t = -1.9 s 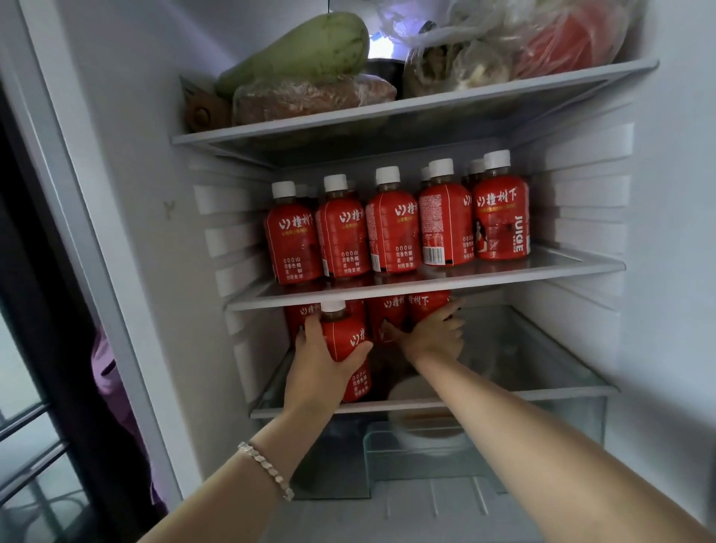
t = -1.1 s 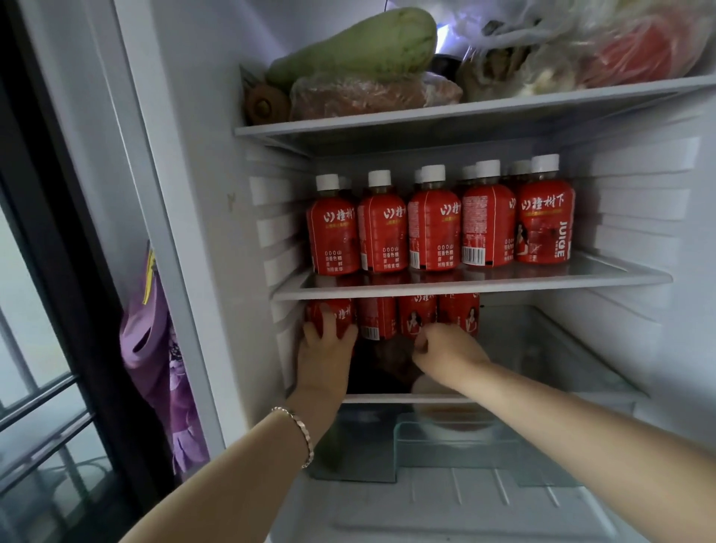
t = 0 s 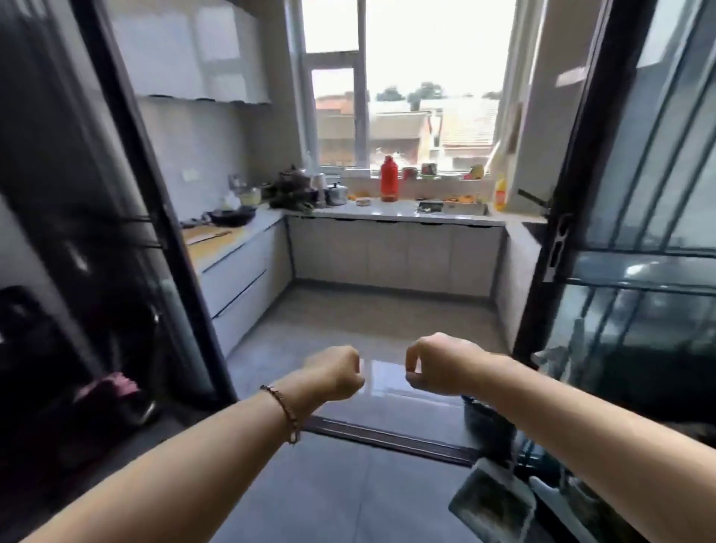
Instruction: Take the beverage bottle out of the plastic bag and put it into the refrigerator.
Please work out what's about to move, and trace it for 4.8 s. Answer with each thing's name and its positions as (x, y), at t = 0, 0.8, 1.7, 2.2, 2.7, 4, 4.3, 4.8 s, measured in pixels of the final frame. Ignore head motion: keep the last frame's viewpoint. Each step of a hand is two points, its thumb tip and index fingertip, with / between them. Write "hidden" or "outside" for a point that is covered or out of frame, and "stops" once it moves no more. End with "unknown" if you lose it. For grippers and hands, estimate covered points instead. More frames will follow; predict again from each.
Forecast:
left hand: (362, 371)/(359, 375) outside outside outside outside outside outside outside
right hand: (408, 367)/(410, 369) outside outside outside outside outside outside outside

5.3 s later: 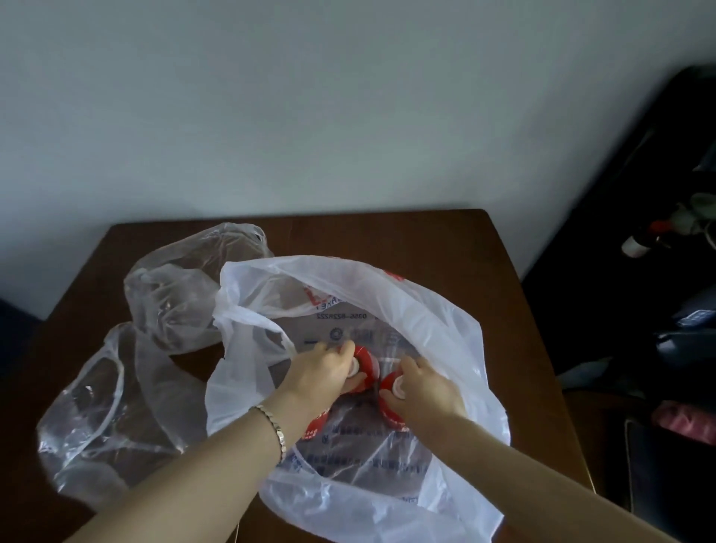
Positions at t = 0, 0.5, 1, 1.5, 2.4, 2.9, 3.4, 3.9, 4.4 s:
red juice bottle with white cap: (314, 423) (291, 433) outside hidden hidden hidden hidden hidden hidden
red juice bottle with white cap: (358, 368) (377, 366) hidden hidden hidden hidden hidden hidden hidden
red juice bottle with white cap: (395, 399) (439, 428) hidden hidden hidden hidden hidden hidden hidden
left hand: (341, 394)/(337, 364) (407, 359)/(362, 321) unknown
right hand: (380, 382)/(393, 359) (409, 379)/(446, 374) unknown

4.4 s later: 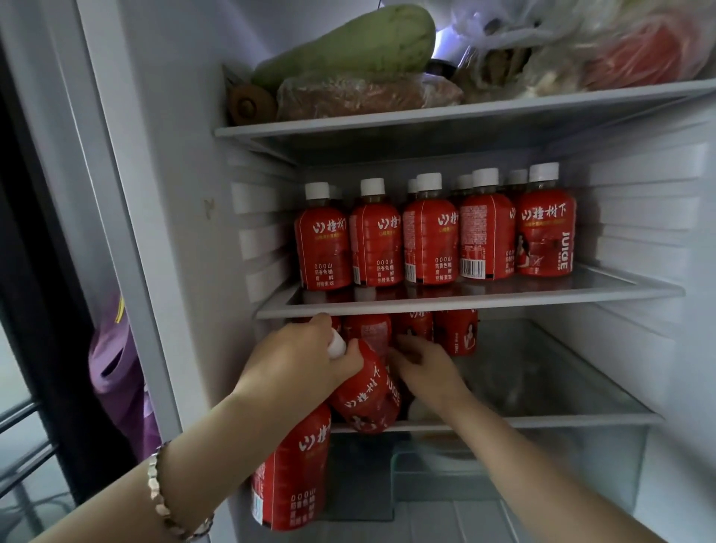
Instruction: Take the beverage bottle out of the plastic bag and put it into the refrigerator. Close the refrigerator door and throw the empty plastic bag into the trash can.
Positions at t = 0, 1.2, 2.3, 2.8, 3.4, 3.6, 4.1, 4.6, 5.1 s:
red juice bottle with white cap: (291, 465) (424, 367) (431, 355) (431, 355) (431, 355) (431, 355) (431, 355) hidden hidden
red juice bottle with white cap: (364, 387) (491, 371) (483, 348) (483, 348) (483, 348) (483, 348) (483, 348) hidden hidden
red juice bottle with white cap: (370, 334) (372, 353) (372, 353) (372, 353) (372, 353) (372, 353) (372, 353) hidden hidden
grey refrigerator door: outside outside outside outside outside outside hidden hidden (520, 341)
left hand: (357, 329)/(332, 336) (456, 382)/(447, 332) (432, 511)/(424, 485) unknown
right hand: (381, 349)/(376, 337) (456, 382)/(494, 325) (524, 513)/(529, 529) unknown

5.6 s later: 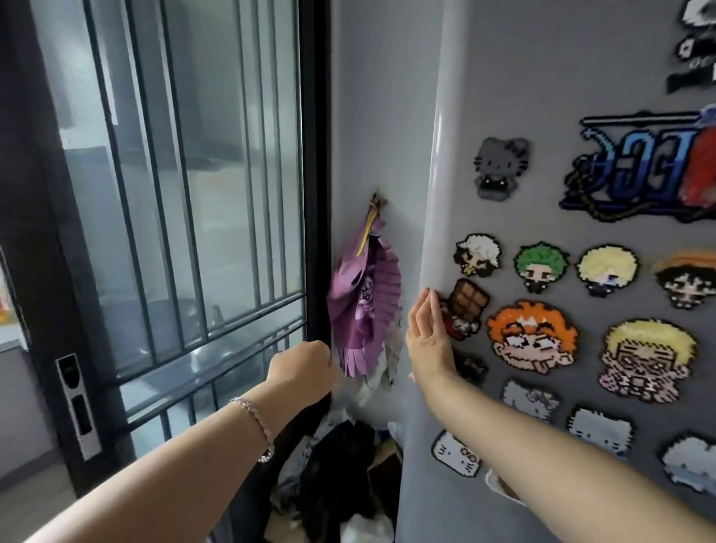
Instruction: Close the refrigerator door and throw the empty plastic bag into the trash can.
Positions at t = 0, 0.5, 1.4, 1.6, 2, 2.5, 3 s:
grey refrigerator door: (571, 257) (474, 289) hidden hidden hidden hidden hidden
left hand: (324, 360)/(318, 373) (259, 387)/(254, 392) unknown
right hand: (418, 345)/(417, 294) (310, 403)/(329, 389) unknown

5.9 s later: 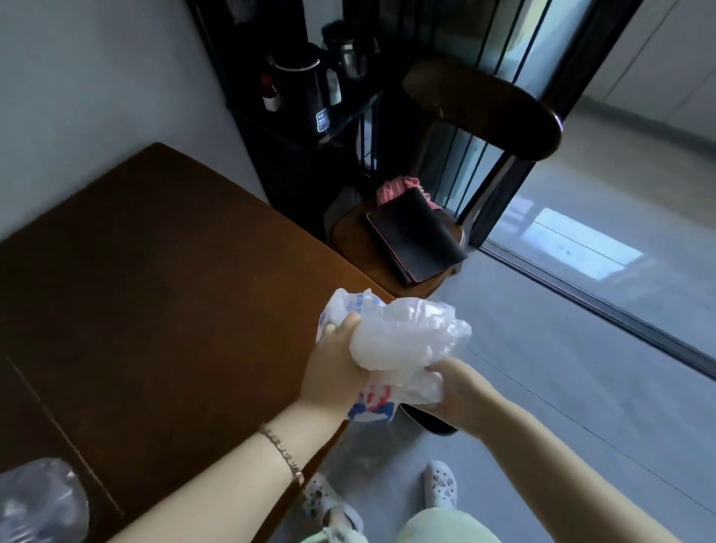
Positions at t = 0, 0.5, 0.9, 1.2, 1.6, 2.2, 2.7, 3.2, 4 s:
white printed plastic bag: (392, 349) (479, 375) (435, 400) (429, 386) (424, 378) stops
clear plastic bag: (39, 502) (39, 502) (39, 502) (39, 502) (39, 502) (39, 502) (46, 492) (172, 451) (176, 335)
left hand: (371, 345)/(364, 322) (481, 380)/(480, 342) (421, 379)/(415, 377) (418, 373)/(416, 376) (443, 351)/(441, 355) (123, 443)/(92, 422) outside outside outside
right hand: (413, 366)/(399, 350) (496, 379)/(493, 371) (454, 387)/(467, 385) (447, 390)/(451, 392) (476, 356)/(479, 362) (216, 387)/(217, 387) outside outside outside

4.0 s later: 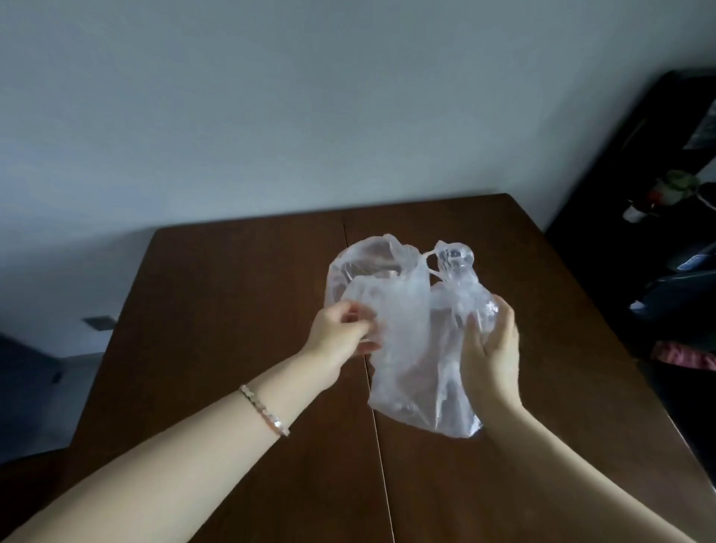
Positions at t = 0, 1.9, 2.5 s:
clear plastic bag: (442, 353) (604, 537) outside
clear plastic bag: (375, 291) outside outside
left hand: (369, 324)/(374, 315) outside outside
right hand: (468, 310)/(486, 287) outside outside

